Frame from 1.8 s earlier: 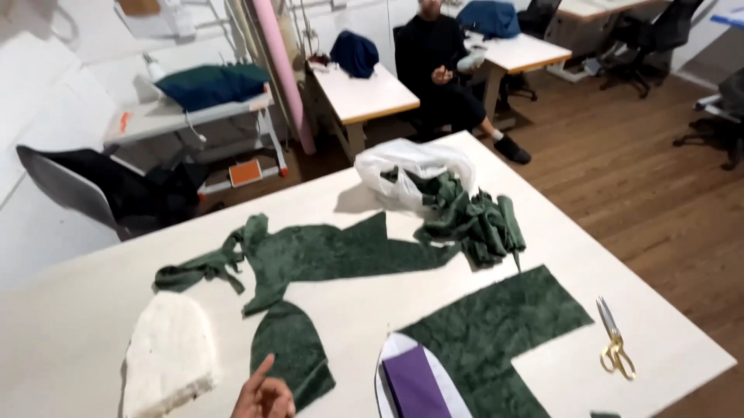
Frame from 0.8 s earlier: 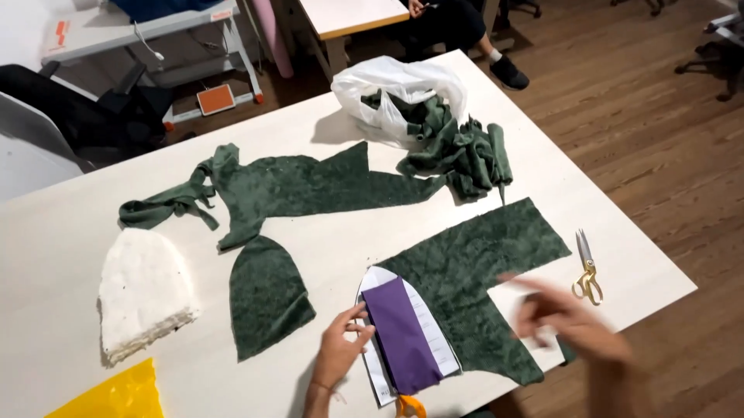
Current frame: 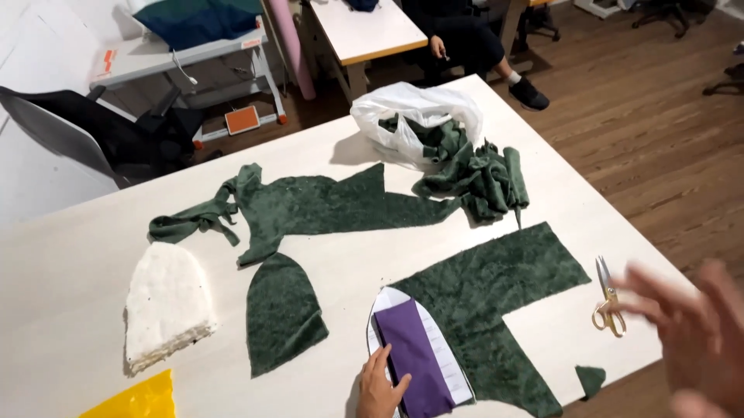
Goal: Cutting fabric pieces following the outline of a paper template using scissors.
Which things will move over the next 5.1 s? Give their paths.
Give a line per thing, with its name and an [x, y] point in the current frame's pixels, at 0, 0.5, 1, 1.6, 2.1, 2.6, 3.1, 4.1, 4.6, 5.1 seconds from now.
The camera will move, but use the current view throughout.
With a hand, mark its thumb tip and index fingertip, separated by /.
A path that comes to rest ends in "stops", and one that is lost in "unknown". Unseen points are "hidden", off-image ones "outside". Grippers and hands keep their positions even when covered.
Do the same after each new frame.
purple zipper pouch: [413, 359] [413, 359] [408, 356] [405, 358] [400, 362] [407, 368] [408, 372] [398, 379] [370, 382] [370, 379]
left hand: [407, 377]/[386, 346] [410, 386]/[387, 351] [406, 391]/[380, 355] [409, 371]/[405, 365] [421, 379]/[414, 369] [408, 375]/[405, 361] [381, 348]/[362, 333] [396, 367]/[394, 353] [383, 373]/[383, 354] [376, 373]/[394, 365]
right hand: outside [676, 324]/[658, 303] [419, 388]/[432, 342] [421, 373]/[429, 343] [421, 370]/[418, 358] [421, 375]/[416, 363] [423, 377]/[421, 375] [420, 383]/[414, 374] [390, 406]/[381, 365] [391, 400]/[381, 367]

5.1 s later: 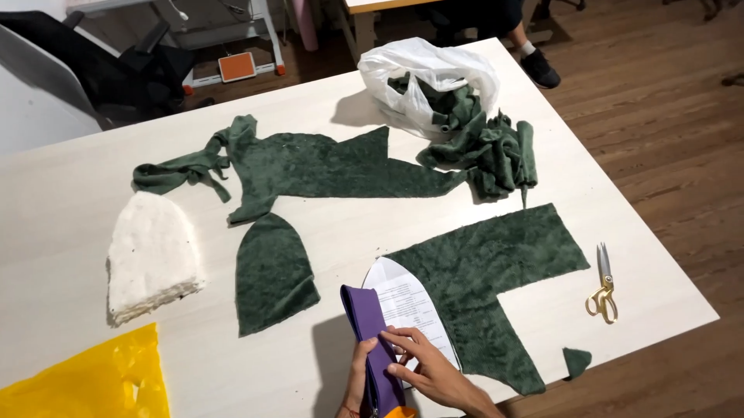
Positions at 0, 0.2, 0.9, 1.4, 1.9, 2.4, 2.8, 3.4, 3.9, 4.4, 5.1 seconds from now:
purple zipper pouch: [374, 348] [378, 347] [377, 346] [382, 344] [383, 347] [371, 344] [277, 353] [186, 377] stops
arch-shaped green fabric piece: [274, 275] [274, 275] [274, 275] [274, 275] [274, 275] [274, 275] [274, 275] [280, 271] [292, 287] [303, 317] [294, 313]
left hand: [373, 339]/[391, 333] [375, 338]/[395, 337] [375, 337]/[395, 333] [394, 344]/[374, 307] [391, 345]/[366, 302] [390, 341]/[369, 295] [294, 352]/[258, 320] [301, 329]/[294, 312] [311, 337]/[312, 334] [351, 356]/[343, 334] [345, 313]/[327, 290]
right hand: [389, 368]/[381, 335] [392, 368]/[383, 337] [391, 367]/[382, 339] [390, 368]/[390, 319] [398, 375]/[403, 306] [399, 372]/[389, 323] [402, 398]/[384, 360] [404, 391]/[387, 366] [418, 382]/[403, 362] [451, 357]/[427, 337] [496, 303]/[486, 289]

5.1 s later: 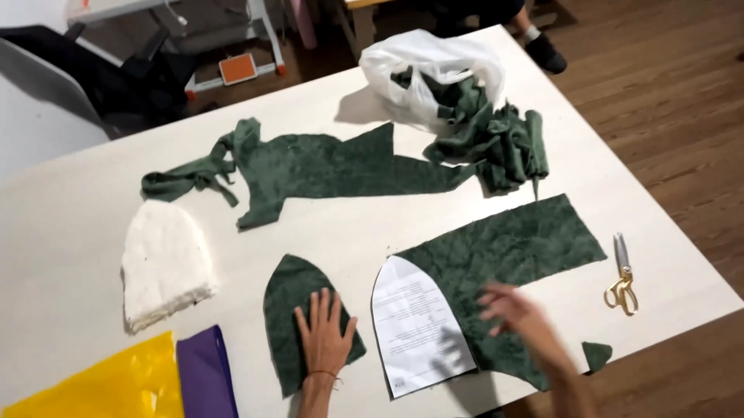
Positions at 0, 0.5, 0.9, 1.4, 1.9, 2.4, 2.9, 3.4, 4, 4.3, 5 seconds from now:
white paper template: [417, 329] [417, 336] [505, 293] [511, 291] stops
arch-shaped green fabric piece: hidden hidden [420, 337] [422, 338] [410, 340] [364, 331] [322, 327] [322, 327] [321, 327] [319, 326] [306, 328]
left hand: [357, 319]/[338, 297] [395, 343]/[376, 315] [387, 367]/[376, 368] [400, 396]/[388, 404] [393, 388]/[376, 373] [352, 392]/[345, 377] [308, 387]/[298, 375] [309, 387]/[295, 380] [302, 367]/[285, 354] [293, 306]/[282, 307] [279, 301]/[276, 308]
right hand: [509, 305]/[499, 290] [451, 334]/[457, 332] [543, 294]/[546, 288] [464, 342]/[471, 341] [411, 301]/[424, 285] [366, 282]/[369, 278] [317, 285]/[317, 269] [328, 281]/[326, 257] [360, 315]/[368, 292] [366, 347]/[384, 344] [367, 345]/[383, 336]

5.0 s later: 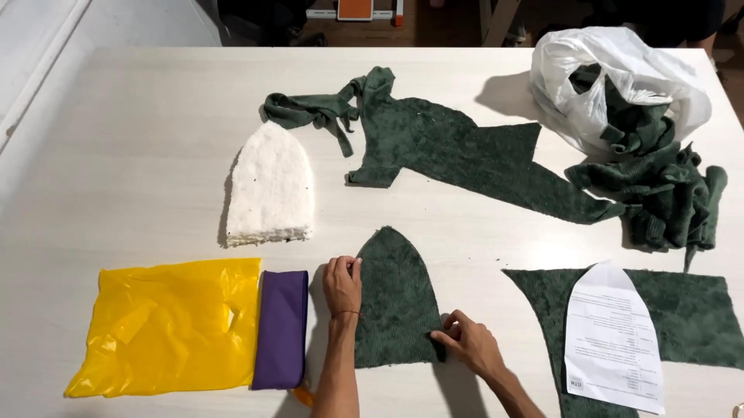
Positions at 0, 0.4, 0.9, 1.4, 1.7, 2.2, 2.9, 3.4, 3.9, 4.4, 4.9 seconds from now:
arch-shaped green fabric piece: [395, 301] [417, 315] [417, 315] [417, 315] [417, 315] [402, 315] [397, 279] [396, 293] stops
left hand: [359, 260]/[353, 265] [425, 279]/[409, 245] [402, 265]/[373, 235] [365, 284]/[400, 256] [229, 336]/[258, 292] [392, 365]/[415, 330] [391, 352]/[411, 309] [503, 406]/[488, 336] [406, 323]/[423, 312] [399, 338]/[421, 325] [550, 355]/[529, 314]
right hand: [434, 335]/[449, 332] [455, 323]/[459, 310] outside [703, 376]/[603, 325] outside/[691, 364] [652, 400]/[577, 361] [700, 413]/[624, 368] outside outside [715, 405]/[692, 391] [586, 348]/[542, 326]

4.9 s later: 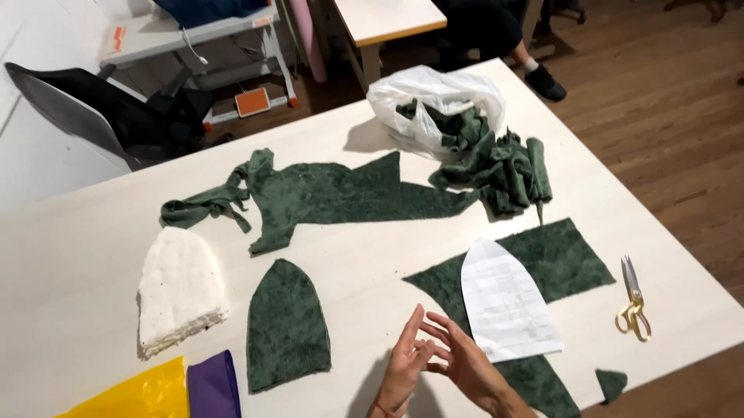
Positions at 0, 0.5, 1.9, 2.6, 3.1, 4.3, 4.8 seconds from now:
white paper template: [507, 303] [507, 303] [521, 310] [499, 337] stops
left hand: [424, 335]/[415, 308] [184, 394]/[215, 356] [325, 342]/[354, 315] [301, 358]/[310, 325] [345, 341]/[349, 314] [331, 346]/[336, 320] [319, 325]/[378, 308]
right hand: [456, 318]/[430, 314] [692, 339]/[645, 315] [557, 328]/[559, 320] [562, 270]/[517, 260] [578, 293]/[530, 284] [573, 307]/[520, 293] [519, 336]/[462, 346]

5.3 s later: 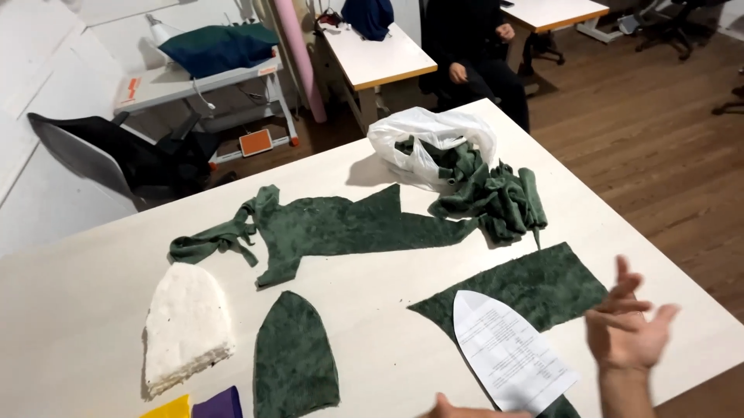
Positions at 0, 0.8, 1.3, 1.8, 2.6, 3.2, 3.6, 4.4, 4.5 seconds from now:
white paper template: [508, 354] [508, 354] [508, 354] [508, 354] [523, 331] [578, 291] [543, 296] [436, 315] [435, 321]
L-shaped green fabric: [515, 293] [515, 293] [515, 293] [515, 293] [521, 291] [452, 309] [458, 301] [479, 294] [479, 294]
right hand: [687, 308]/[623, 270] [595, 312]/[523, 279] [492, 346]/[424, 350] [611, 348]/[580, 340] [547, 357]/[547, 358] [595, 349]/[589, 353] [578, 351]/[571, 353] [491, 344]/[492, 348] [489, 349]/[490, 352]

